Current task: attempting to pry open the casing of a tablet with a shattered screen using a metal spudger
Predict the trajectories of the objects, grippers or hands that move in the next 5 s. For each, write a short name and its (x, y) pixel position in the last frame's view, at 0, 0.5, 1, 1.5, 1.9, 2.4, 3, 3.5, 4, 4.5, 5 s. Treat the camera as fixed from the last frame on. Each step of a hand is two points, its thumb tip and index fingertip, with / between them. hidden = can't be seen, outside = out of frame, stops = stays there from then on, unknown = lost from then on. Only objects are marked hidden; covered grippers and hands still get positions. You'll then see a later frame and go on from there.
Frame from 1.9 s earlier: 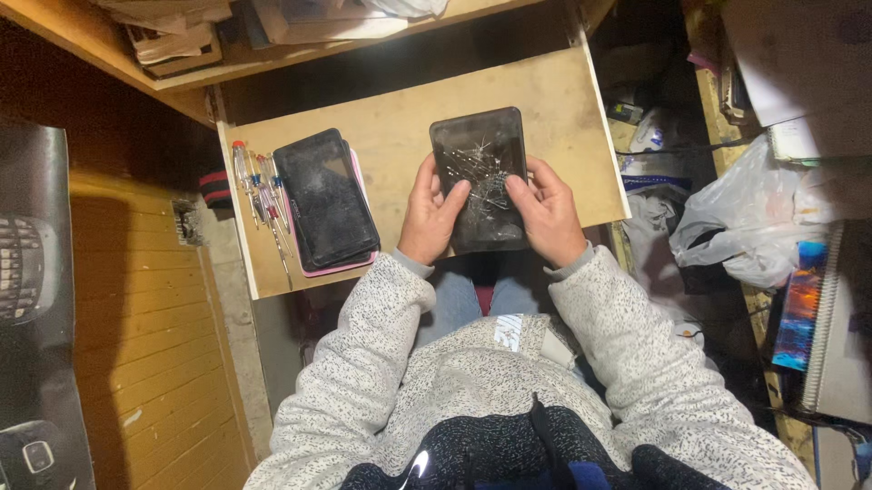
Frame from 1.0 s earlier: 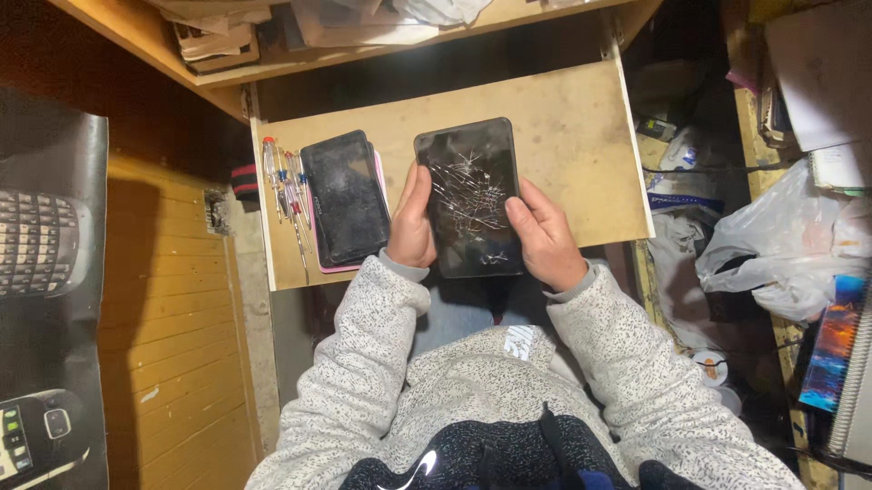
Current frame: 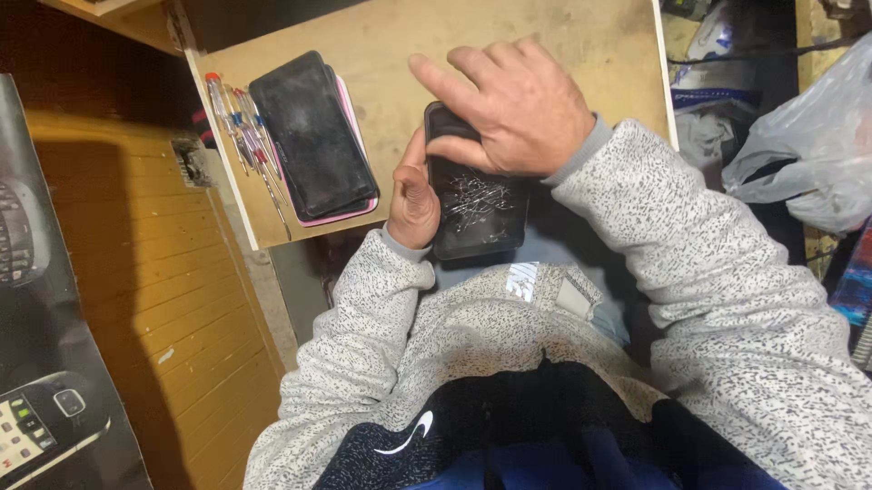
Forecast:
black tablet with shattered screen: (477, 182) (479, 173) (455, 143) (441, 159) (462, 200) (473, 187) (475, 179) (477, 181) (473, 172) (446, 122) (439, 119)
left hand: (400, 170)/(450, 108) (429, 126)/(452, 117) (421, 124)/(472, 84) (369, 136)/(478, 100) (445, 194)/(488, 119) (494, 229)/(452, 104) (519, 228)/(417, 96) (511, 227)/(419, 92) (516, 215)/(425, 81) (456, 81)/(437, 68) (463, 88)/(414, 59)
right hand: (422, 152)/(419, 60) (530, 66)/(481, 107) (446, 240)/(459, 144) (451, 232)/(446, 184) (485, 189)/(485, 139) (506, 179)/(493, 137) (536, 177)/(506, 146) (535, 189)/(504, 157) (528, 164)/(504, 129) (495, 223)/(467, 193) (500, 208)/(472, 193)

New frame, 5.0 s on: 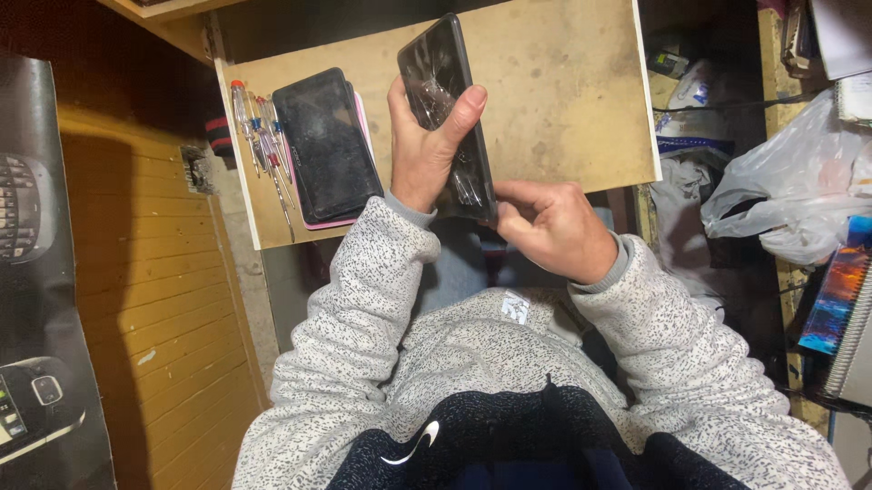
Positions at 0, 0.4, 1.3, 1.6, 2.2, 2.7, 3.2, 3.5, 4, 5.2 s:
black tablet with shattered screen: (451, 125) (445, 116) (438, 123) (437, 130) (361, 195) (227, 303) (213, 290) (212, 273) (217, 266) (450, 101)
metal spudger: (281, 197) (281, 197) (281, 197) (281, 197) (281, 197) (281, 197) (281, 197) hidden hidden (567, 102)
left hand: (477, 96)/(432, 73) (471, 98)/(411, 66) (448, 108)/(390, 71) (446, 112)/(389, 76) (360, 183)/(299, 148) (207, 292)/(179, 284) (201, 278)/(171, 275) (202, 261)/(160, 261) (202, 253)/(162, 255) (422, 77)/(413, 63)
right hand: (501, 209)/(476, 195) (504, 195)/(485, 192) (510, 192)/(495, 186) (505, 190)/(508, 200) (429, 191)/(425, 204) (261, 136)/(261, 130) (283, 199)/(289, 188) (287, 200)/(308, 190) (254, 222)/(281, 204) (546, 101)/(530, 103)

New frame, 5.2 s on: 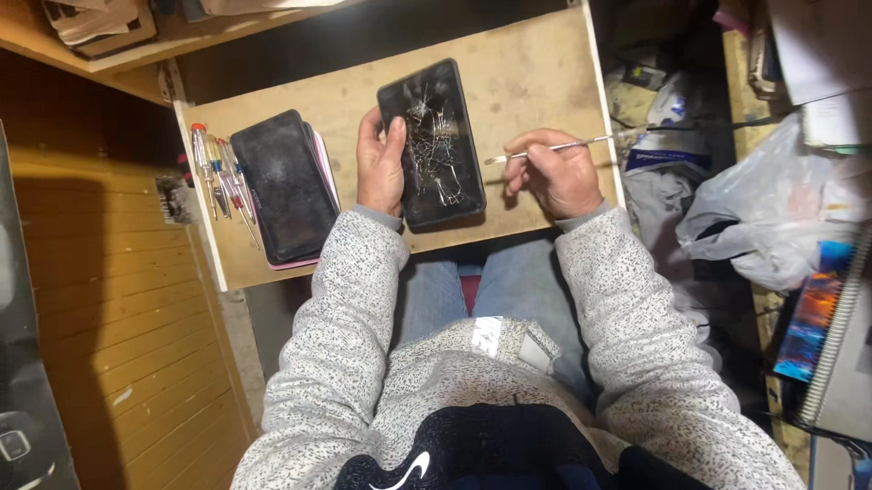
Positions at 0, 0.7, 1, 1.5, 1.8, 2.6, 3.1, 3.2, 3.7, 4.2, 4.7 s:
metal spudger: (549, 150) (553, 131) (568, 136) (544, 149) (537, 186) (533, 208) (532, 209) (532, 210) (531, 212) (531, 215) (524, 223)
left hand: (402, 122)/(392, 107) (408, 105)/(398, 90) (414, 114)/(397, 96) (427, 128)/(400, 105) (494, 228)/(423, 144) (490, 216)/(431, 150) stops
right hand: (528, 147)/(513, 147) (539, 143)/(538, 194) (557, 155)/(556, 119) (549, 161)/(538, 144) (526, 183)/(508, 159) (512, 205)/(488, 186) (512, 207)/(486, 187) (513, 207)/(487, 189) (513, 210)/(487, 188) (511, 208)/(488, 189) (511, 217)/(487, 195)

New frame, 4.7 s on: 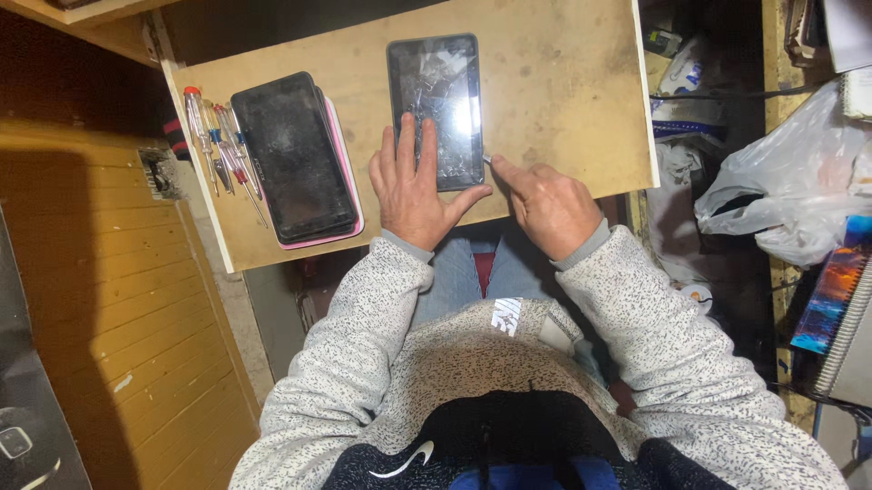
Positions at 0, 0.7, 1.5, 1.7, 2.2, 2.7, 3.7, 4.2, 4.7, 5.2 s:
black tablet with shattered screen: (436, 114) (436, 115) (436, 114) (436, 115) (438, 117) (448, 109) (463, 107) (470, 123) (464, 138) (456, 145)
metal spudger: (529, 193) (523, 199) (531, 212) (534, 210) (553, 201) (552, 147) (563, 136) (570, 132) (576, 195) (555, 209)
left hand: (492, 192)/(429, 123) (491, 191)/(431, 124) (491, 191)/(431, 124) (491, 192)/(431, 125) (473, 197)/(420, 120) (417, 201)/(426, 151) (421, 150)/(401, 101) (478, 184)/(468, 71) (476, 177)/(464, 78) (455, 171)/(456, 170)
right hand: (514, 187)/(488, 165) (512, 187)/(487, 163) (517, 205)/(494, 185) (518, 203)/(492, 183) (520, 191)/(511, 172) (527, 139)/(533, 118) (532, 128)/(535, 100) (540, 124)/(534, 102) (520, 182)/(520, 155) (524, 192)/(523, 171)

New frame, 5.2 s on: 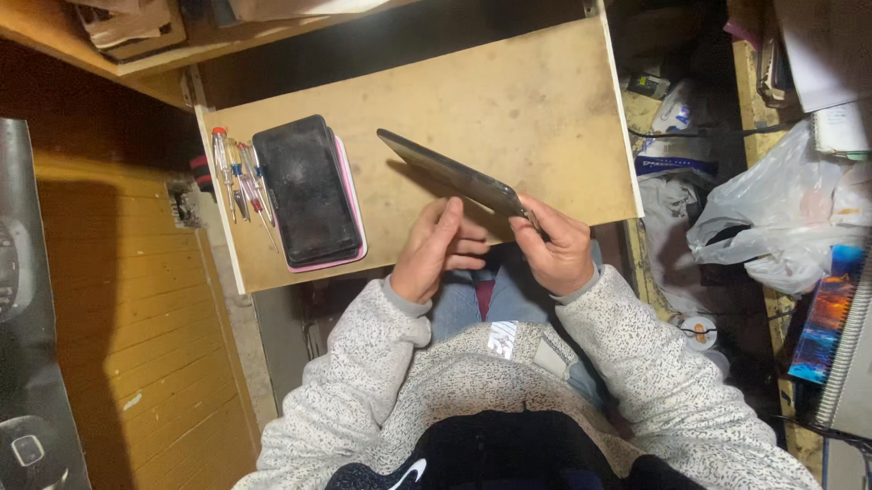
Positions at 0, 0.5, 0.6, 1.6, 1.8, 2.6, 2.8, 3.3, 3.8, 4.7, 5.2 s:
black tablet with shattered screen: (452, 177) (440, 172) (439, 171) (435, 161) (438, 161) (423, 155) (415, 159) (420, 190) (468, 197) (473, 190) (476, 190)
metal spudger: (544, 235) (530, 250) (529, 246) (515, 238) (514, 238) (519, 241) (518, 248) (529, 242) (558, 179) (567, 175) (534, 217)
left hand: (451, 201)/(455, 200) (462, 181)/(445, 157) (463, 180)/(429, 158) (491, 196)/(379, 130) (488, 203)/(382, 131) (465, 182)/(392, 139) (432, 168)/(402, 162) (414, 187)/(400, 166) (457, 223)/(456, 191) (466, 206)/(454, 192) (458, 208)/(452, 195)
right hand: (515, 219)/(514, 200) (493, 239)/(481, 210) (494, 237)/(484, 211) (493, 237)/(473, 213) (492, 243)/(477, 221) (500, 227)/(478, 222) (500, 240)/(485, 232) (494, 221)/(490, 211) (524, 172)/(515, 166) (523, 167)/(517, 146) (515, 215)/(511, 206)

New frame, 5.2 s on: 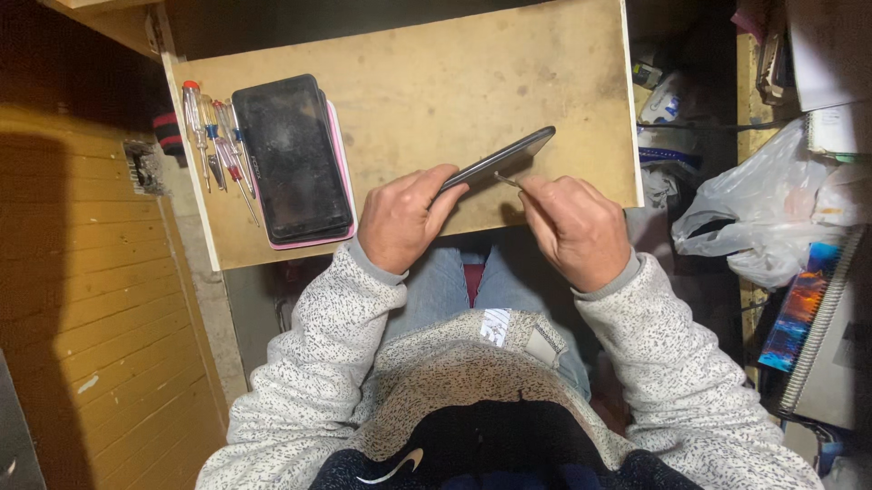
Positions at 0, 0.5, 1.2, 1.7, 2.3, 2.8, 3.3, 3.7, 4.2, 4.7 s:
black tablet with shattered screen: (484, 169) (487, 171) (490, 176) (489, 174) (485, 176) (482, 175) (481, 176) (482, 173) (483, 181) (501, 194)
metal spudger: (544, 201) (540, 199) (546, 206) (545, 204) (574, 179) (582, 174) (591, 172) (589, 180) (586, 190) (594, 189)
left hand: (464, 187)/(457, 173) (466, 194)/(462, 176) (470, 201)/(469, 187) (470, 197)/(464, 187) (463, 198)/(459, 189) (463, 201)/(461, 189) (460, 197)/(458, 181) (460, 199)/(459, 181) (459, 208)/(466, 185) (458, 197)/(463, 160)
right hand: (524, 198)/(520, 188) (519, 192)/(511, 181) (519, 199)/(522, 201) (520, 201)/(525, 201) (555, 165)/(559, 172) (564, 157)/(570, 168) (567, 151)/(571, 164) (557, 150)/(568, 162) (565, 170)/(565, 171) (550, 167)/(544, 157)

